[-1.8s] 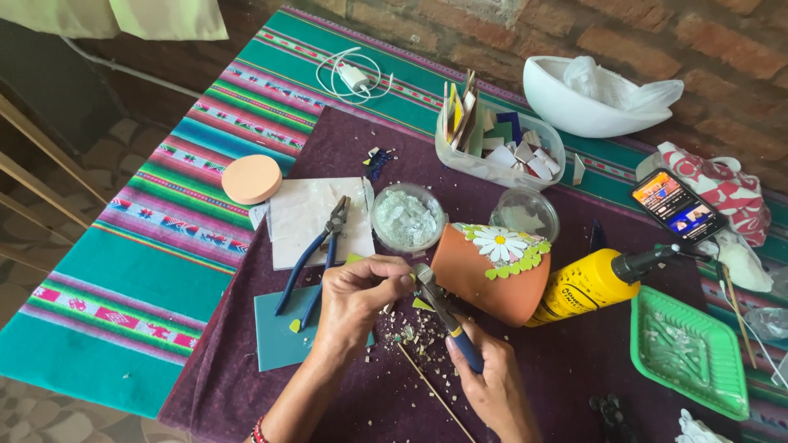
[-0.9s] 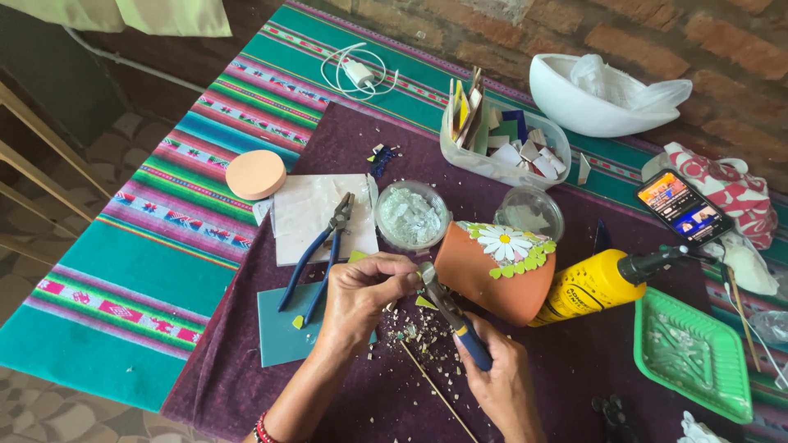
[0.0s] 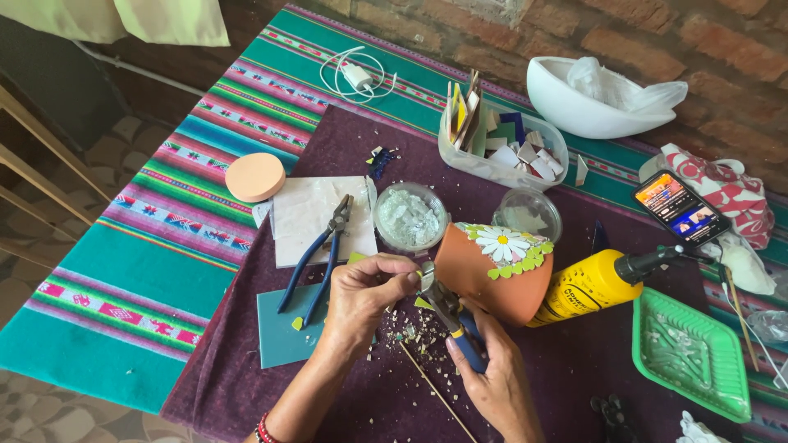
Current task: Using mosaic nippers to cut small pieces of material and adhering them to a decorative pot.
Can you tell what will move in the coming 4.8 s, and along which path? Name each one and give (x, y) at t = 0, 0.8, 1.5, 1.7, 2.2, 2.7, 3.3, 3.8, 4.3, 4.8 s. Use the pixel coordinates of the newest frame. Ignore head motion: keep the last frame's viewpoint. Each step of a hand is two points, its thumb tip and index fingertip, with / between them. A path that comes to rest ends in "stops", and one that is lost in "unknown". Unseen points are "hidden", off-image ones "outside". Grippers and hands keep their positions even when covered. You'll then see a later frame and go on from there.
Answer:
left hand: (418, 277)/(415, 272) (417, 283)/(416, 278) (415, 272)/(418, 265) (404, 264)/(416, 264) (418, 277)/(419, 269) (417, 280)/(420, 272) (418, 281)/(417, 275) (415, 282)/(413, 274) (414, 274)/(417, 249) (403, 262)/(415, 252)
right hand: (451, 341)/(461, 300) (452, 344)/(450, 307) (458, 342)/(456, 312) (458, 341)/(456, 314) (451, 344)/(459, 306) (448, 345)/(455, 306) (449, 345)/(453, 306) (452, 347)/(452, 333) (453, 344)/(455, 307) (457, 344)/(456, 313)

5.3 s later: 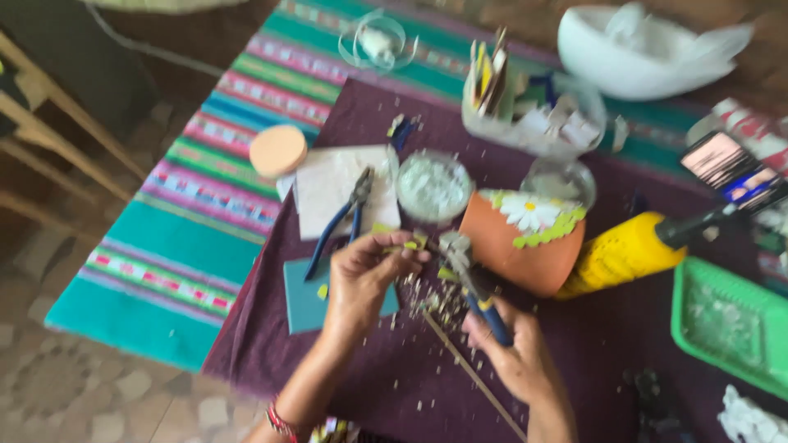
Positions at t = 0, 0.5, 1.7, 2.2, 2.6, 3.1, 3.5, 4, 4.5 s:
blue and yellow handled nippers: (477, 292) (443, 292) (440, 258) (441, 255) (439, 254) (464, 261) (470, 259) (473, 258) (454, 259)
small rounded lime green tile piece: (412, 245) hidden hidden hidden hidden (391, 296) stops
small angular lime green tile piece: hidden hidden hidden hidden hidden (408, 274) (437, 256) (437, 250) (479, 264)
left hand: (409, 252)/(409, 240) (392, 286)/(389, 275) (398, 281)/(406, 273) (420, 283)/(406, 262) (412, 278)/(409, 270) (429, 247)/(434, 238) (445, 270)/(438, 248) (438, 259)/(433, 243) (474, 269)/(470, 266)
right hand: (471, 321)/(468, 322) (441, 327)/(448, 303) (436, 293)/(434, 288) (443, 293)/(440, 293) (439, 294)/(442, 293) (462, 285)/(462, 302) (460, 295)/(470, 299) (456, 308)/(477, 301) (431, 299)/(474, 263)

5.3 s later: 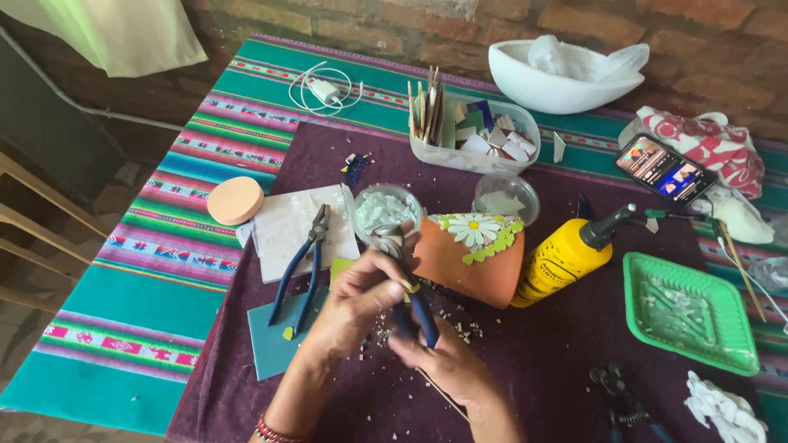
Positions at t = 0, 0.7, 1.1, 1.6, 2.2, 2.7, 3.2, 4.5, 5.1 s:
blue and yellow handled nippers: (406, 285) (417, 291) (416, 292) (418, 290) (421, 292) (425, 286) (425, 288) (424, 294) (431, 288)
small angular lime green tile piece: (412, 288) (359, 249) (363, 251) (364, 250) (368, 249) (366, 248) (362, 250) (367, 257) (366, 249)
left hand: (403, 288)/(401, 284) (351, 250)/(351, 242) (355, 252)/(356, 243) (356, 253)/(358, 241) (359, 252)/(361, 243) (353, 250)/(359, 242) (358, 252)/(357, 248) (364, 258)/(363, 255) (347, 249)/(361, 247)
right hand: (392, 341)/(397, 341) (431, 317)/(443, 302) (432, 321)/(443, 295) (437, 320)/(445, 297) (415, 326)/(447, 319) (439, 316)/(451, 317) (437, 317)/(451, 314) (442, 326)/(449, 302) (440, 316)/(457, 321)

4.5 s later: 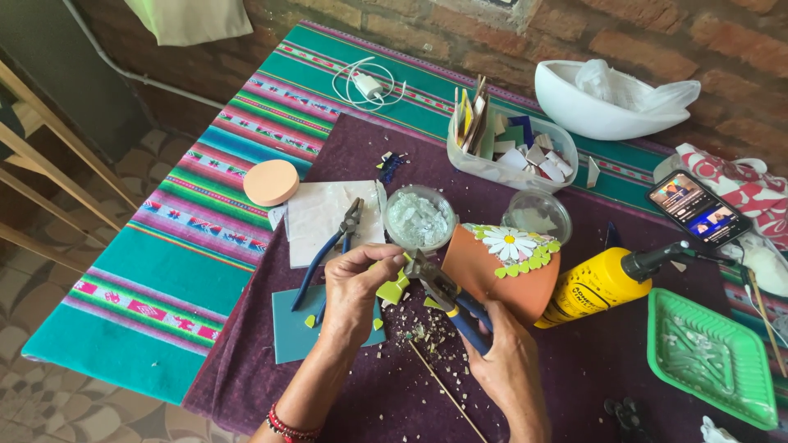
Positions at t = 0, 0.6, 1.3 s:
left hand: (403, 258)/(402, 255) (387, 246)/(400, 247) (402, 256)/(404, 248)
right hand: (464, 336)/(475, 314) (466, 326)/(482, 334) (470, 337)/(482, 304)

